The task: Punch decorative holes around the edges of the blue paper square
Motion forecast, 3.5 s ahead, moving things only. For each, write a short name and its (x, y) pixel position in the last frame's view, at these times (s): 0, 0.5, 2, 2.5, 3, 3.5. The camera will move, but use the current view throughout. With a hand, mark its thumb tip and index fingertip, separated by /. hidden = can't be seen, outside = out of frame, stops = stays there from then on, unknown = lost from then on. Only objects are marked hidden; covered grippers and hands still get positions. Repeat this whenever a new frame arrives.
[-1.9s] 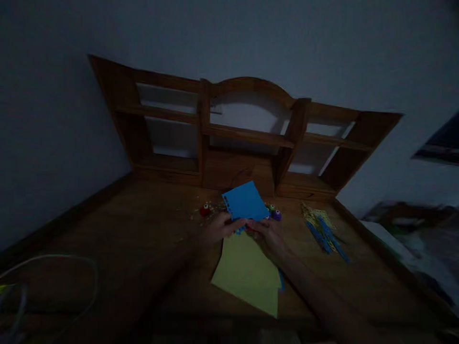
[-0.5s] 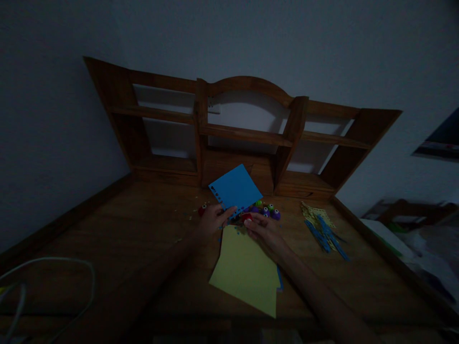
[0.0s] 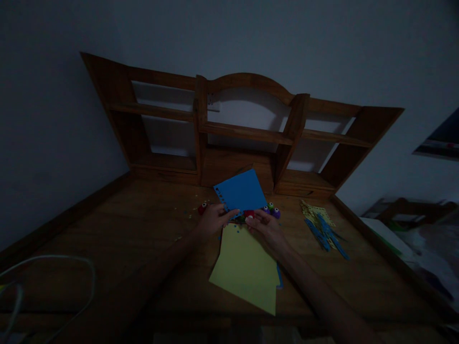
blue paper square: (240, 193) (243, 199) (240, 203) (241, 199) (234, 193) (226, 186)
red craft punch: (249, 215) (248, 216) (247, 222) (247, 218) (245, 218) (260, 212)
left hand: (238, 211)/(229, 219) (239, 218)/(236, 219) (239, 218)/(238, 216) (237, 214)/(234, 221) (233, 208)/(230, 217) (228, 202)/(227, 211)
right hand: (248, 220)/(249, 218) (248, 219)/(251, 226) (248, 222)/(255, 229) (248, 221)/(249, 222) (246, 223)/(244, 219) (265, 206)/(256, 207)

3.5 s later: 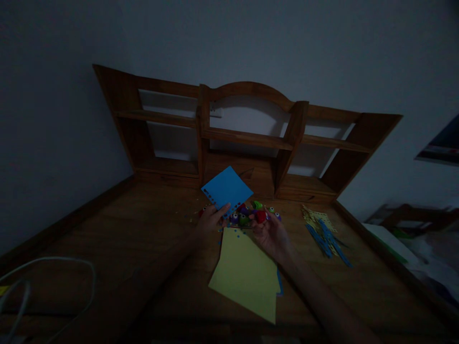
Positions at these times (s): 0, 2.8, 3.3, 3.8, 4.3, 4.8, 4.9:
red craft punch: (260, 217) (279, 218) (277, 231) stops
right hand: (265, 211)/(257, 211) (273, 218)/(274, 219) (268, 238)/(266, 234) (267, 235)/(267, 234) (263, 239)/(261, 236) stops

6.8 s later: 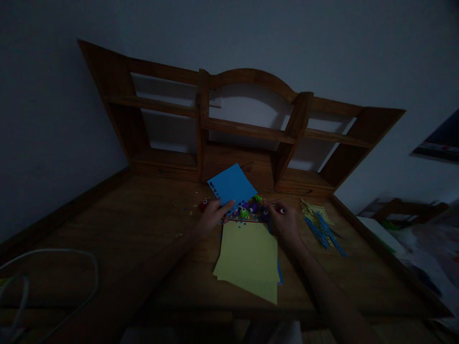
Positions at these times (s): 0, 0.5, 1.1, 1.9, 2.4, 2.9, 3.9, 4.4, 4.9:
blue paper square: (232, 187) (237, 190) (221, 182) (219, 180) (213, 180) (215, 180) (218, 180) (211, 178) (201, 176)
red craft punch: (280, 209) (284, 209) (288, 209) (287, 208) (287, 206) (285, 212) (280, 223) stops
stack of yellow and blue paper sheets: (248, 258) (248, 258) (248, 258) (248, 258) (248, 258) (248, 258) (248, 251) (246, 247) (246, 247)
left hand: (234, 202)/(229, 213) (237, 206)/(233, 217) (227, 197)/(223, 208) (226, 194)/(222, 206) (221, 193)/(217, 206) (222, 195)/(218, 207) (225, 197)/(221, 208) (219, 193)/(217, 206) (211, 187)/(218, 198)

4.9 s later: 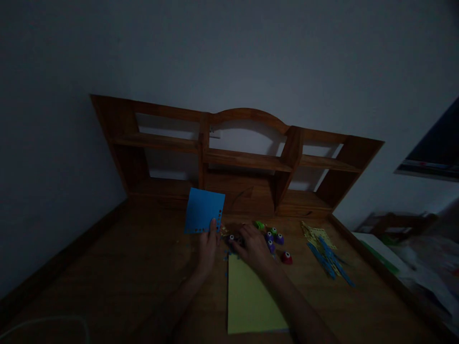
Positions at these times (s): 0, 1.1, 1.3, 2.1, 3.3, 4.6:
blue paper square: (204, 210) (215, 212) (218, 211) (220, 215) (225, 220) (228, 224)
purple craft punch: (232, 239) (243, 227) (248, 223) (245, 226) (243, 229) (241, 232)
left hand: (215, 222)/(221, 231) (219, 224)/(223, 243) (224, 225)/(224, 242) (230, 230)/(228, 233) (232, 231)/(229, 236) (232, 234)/(229, 236)
right hand: (234, 241)/(234, 228) (244, 226)/(248, 227) (252, 222)/(253, 225) (246, 229)/(244, 220) (243, 232)/(242, 223) (239, 239)/(239, 226)

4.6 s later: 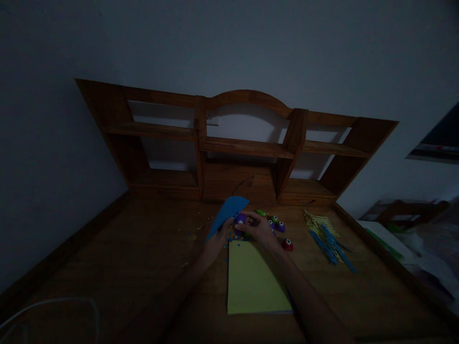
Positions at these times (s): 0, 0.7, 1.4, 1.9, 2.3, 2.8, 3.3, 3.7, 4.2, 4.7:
blue paper square: (227, 212) (228, 212) (229, 211) (229, 212) (228, 212) (227, 208) (220, 204) (222, 203) (215, 205) (204, 196)
purple craft punch: (240, 220) (242, 219) (243, 220) (242, 221) (243, 221) (241, 220) (239, 220) (240, 219) (243, 215) (226, 241)
right hand: (238, 227)/(239, 215) (240, 226)/(243, 216) (246, 221)/(248, 222) (245, 222)/(248, 227) (245, 221)/(246, 223) (242, 221)/(241, 221) (239, 224)/(237, 218) (239, 223)/(238, 218) (243, 219)/(242, 209) (227, 245)/(222, 239)

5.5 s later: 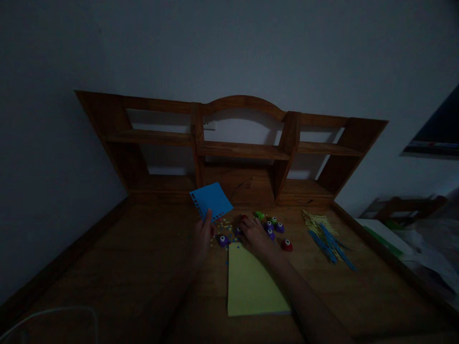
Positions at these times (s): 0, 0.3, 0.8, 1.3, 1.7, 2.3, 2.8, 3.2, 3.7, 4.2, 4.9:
blue paper square: (212, 202) (211, 200) (213, 200) (215, 202) (214, 204) (218, 207) (220, 208) (222, 208) (226, 210) stops
purple craft punch: (239, 231) (239, 224) (243, 217) (240, 220) (235, 221) stops
left hand: (211, 213)/(215, 230) (215, 213)/(221, 221) (221, 216)/(221, 219) (225, 219)/(224, 221) (225, 219)/(222, 222) (227, 220)/(222, 218) (228, 220)/(223, 221) (227, 221)/(223, 225) (229, 224)/(227, 227) stops
right hand: (241, 235)/(237, 227) (240, 229)/(238, 220) (242, 221)/(240, 212) (238, 225)/(239, 213) (239, 226)/(237, 218) (236, 227)/(235, 219) (235, 229)/(234, 222) (234, 229)/(236, 224) (238, 224)/(238, 226) (239, 223)/(240, 227) (239, 222)/(241, 229)

